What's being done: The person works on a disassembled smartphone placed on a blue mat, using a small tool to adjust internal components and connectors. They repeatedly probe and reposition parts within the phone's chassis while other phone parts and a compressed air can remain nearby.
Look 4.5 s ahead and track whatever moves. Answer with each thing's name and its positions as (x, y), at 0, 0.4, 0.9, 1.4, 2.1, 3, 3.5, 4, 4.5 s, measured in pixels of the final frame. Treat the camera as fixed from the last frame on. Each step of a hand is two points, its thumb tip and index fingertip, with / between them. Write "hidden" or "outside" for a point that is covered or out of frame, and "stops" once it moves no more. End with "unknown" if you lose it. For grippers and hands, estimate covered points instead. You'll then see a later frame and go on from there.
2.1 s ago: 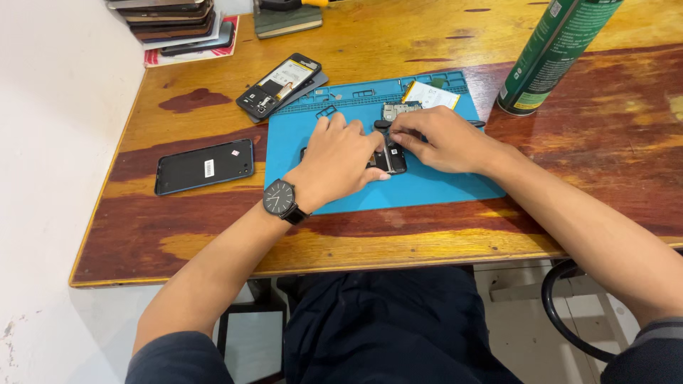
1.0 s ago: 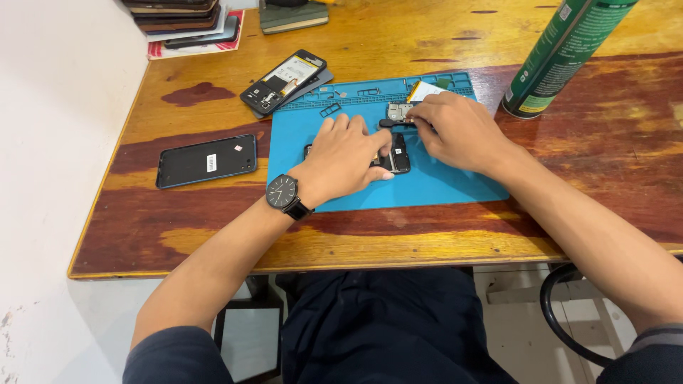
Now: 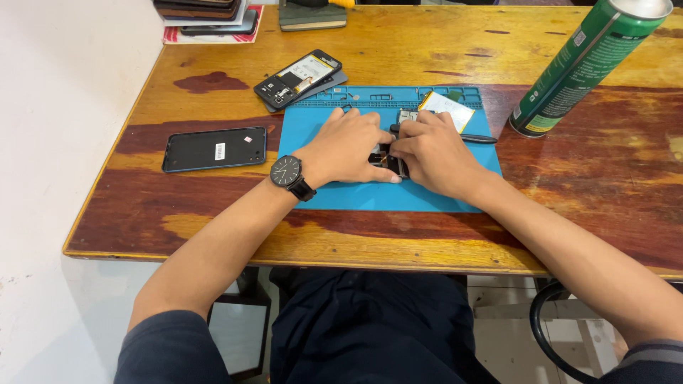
black-handled brush: (444, 135) (444, 135) (444, 135) (444, 135) (444, 135) (444, 135) (449, 137) (440, 141) (438, 155)
left hand: (394, 184)/(387, 148) (394, 185)/(388, 146) (392, 186)/(386, 149) (393, 186)/(385, 147) (395, 189)/(385, 140) (340, 115)/(346, 94) (377, 133)/(373, 131) (372, 194)/(375, 143) (370, 193)/(372, 145)
right hand: (402, 157)/(395, 156) (406, 155)/(393, 149) (405, 161)/(396, 160) (407, 161)/(396, 159) (478, 72)/(464, 118) (436, 122)/(438, 101) (438, 144)/(447, 132) (437, 148)/(444, 146) (436, 168)/(452, 170)

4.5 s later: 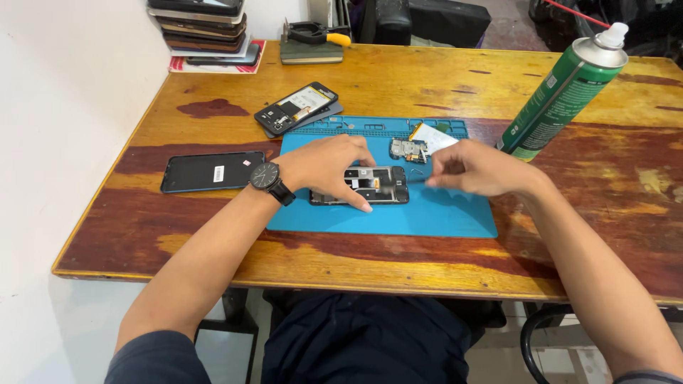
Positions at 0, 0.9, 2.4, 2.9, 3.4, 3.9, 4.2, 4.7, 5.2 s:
disassembled phone chassis: (359, 186) (361, 188) (371, 190) (375, 190) stops
black-handled brush: (429, 179) (420, 181) (447, 141) stops
left hand: (364, 213)/(367, 168) (366, 216)/(378, 168) (384, 215)/(386, 170) (388, 214)/(390, 170) stops
right hand: (427, 191)/(442, 194) (418, 188)/(431, 190) (426, 169)/(428, 159) (413, 174)/(408, 169) (415, 173)/(411, 169) (417, 177)/(408, 174) (413, 174)/(408, 171) (413, 180)/(406, 178) (405, 173)/(402, 169)

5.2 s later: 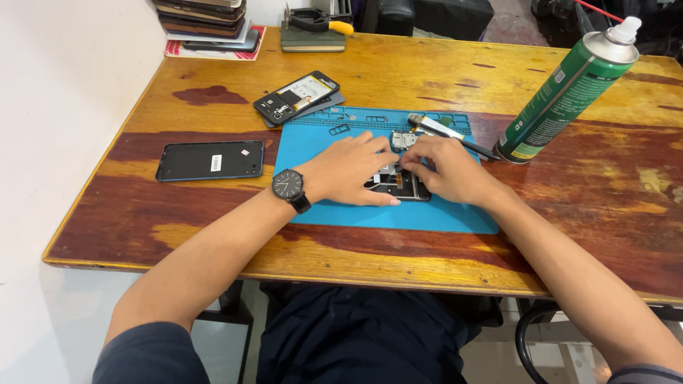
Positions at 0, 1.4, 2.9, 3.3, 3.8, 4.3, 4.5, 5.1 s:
left hand: (393, 205)/(391, 162) (402, 179)/(392, 153) (294, 98)/(288, 91) (294, 99)/(289, 89) (336, 118)/(324, 93) (367, 180)/(361, 119) (370, 203)/(371, 150) (383, 205)/(380, 161)
right hand: (408, 167)/(405, 163) (415, 151)/(412, 147) (413, 166)/(408, 159) (415, 162)/(410, 155) (415, 165)/(407, 154) (414, 167)/(408, 161) (413, 163)/(411, 158) (409, 167)/(411, 162)

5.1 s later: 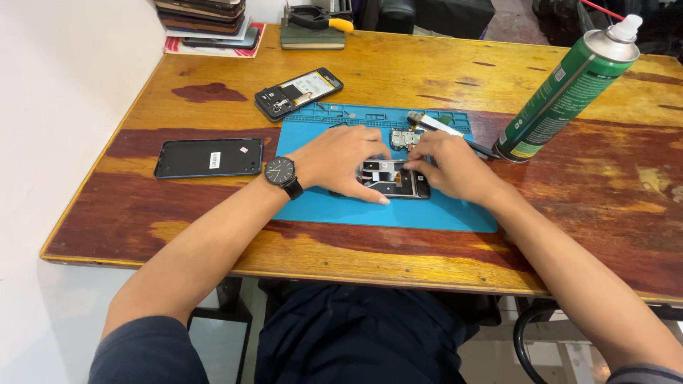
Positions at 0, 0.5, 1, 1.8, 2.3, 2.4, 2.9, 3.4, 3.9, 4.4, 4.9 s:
right hand: (409, 168)/(411, 162) (409, 169)/(408, 166) (416, 164)/(409, 164) (409, 172)/(404, 171) (415, 165)/(409, 166) (411, 166)/(408, 166) (405, 184)/(406, 176) (413, 169)/(409, 162) (420, 163)/(417, 161) (419, 172)/(414, 172) (414, 168)/(411, 167)

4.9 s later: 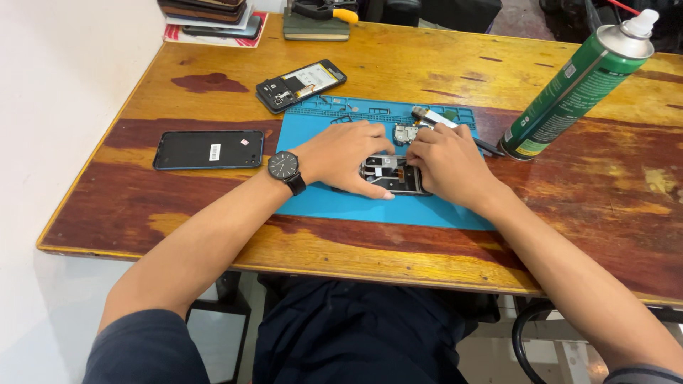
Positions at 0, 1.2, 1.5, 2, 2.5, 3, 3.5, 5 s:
right hand: (418, 164)/(416, 163) (412, 170)/(400, 165) (413, 174)/(408, 172) (417, 169)/(401, 158) (416, 170)/(411, 161) (415, 166)/(406, 154) (413, 173)/(408, 166) (413, 164)/(415, 158)

